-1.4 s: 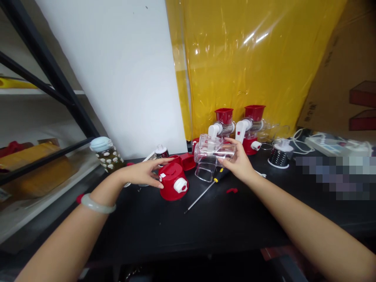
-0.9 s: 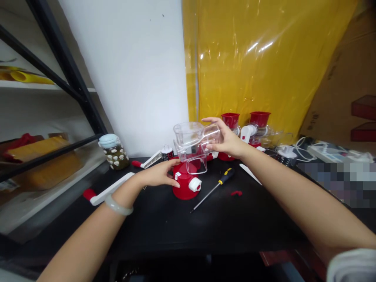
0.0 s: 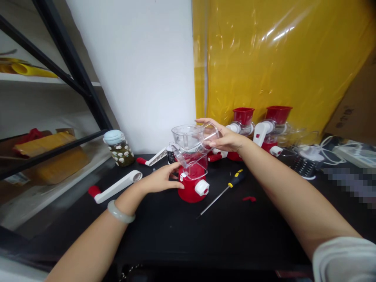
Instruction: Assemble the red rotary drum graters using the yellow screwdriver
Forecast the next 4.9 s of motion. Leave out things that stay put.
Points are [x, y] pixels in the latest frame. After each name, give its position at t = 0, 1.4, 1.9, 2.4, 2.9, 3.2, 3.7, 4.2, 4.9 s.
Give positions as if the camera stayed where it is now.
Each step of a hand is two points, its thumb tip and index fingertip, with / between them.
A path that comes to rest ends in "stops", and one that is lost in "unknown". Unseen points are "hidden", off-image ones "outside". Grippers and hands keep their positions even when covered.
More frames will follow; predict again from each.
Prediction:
clear plastic grater housing: [193, 146] [190, 145] [188, 145] [186, 142] [181, 130] [191, 126] [183, 143] [189, 148] [190, 150]
left hand: [184, 187]/[190, 165] [192, 188]/[187, 161] [192, 188]/[188, 160] [188, 176]/[181, 149] [158, 111]/[170, 129] [166, 129]/[163, 125] [186, 159]/[179, 148] [191, 169]/[180, 151] [192, 194]/[185, 150]
right hand: [211, 148]/[198, 122] [205, 147]/[204, 126] [205, 144]/[200, 120] [203, 139]/[205, 120] [193, 153]/[185, 122] [198, 139]/[202, 120] [195, 147]/[191, 130] [186, 160]/[195, 129] [191, 158]/[195, 131]

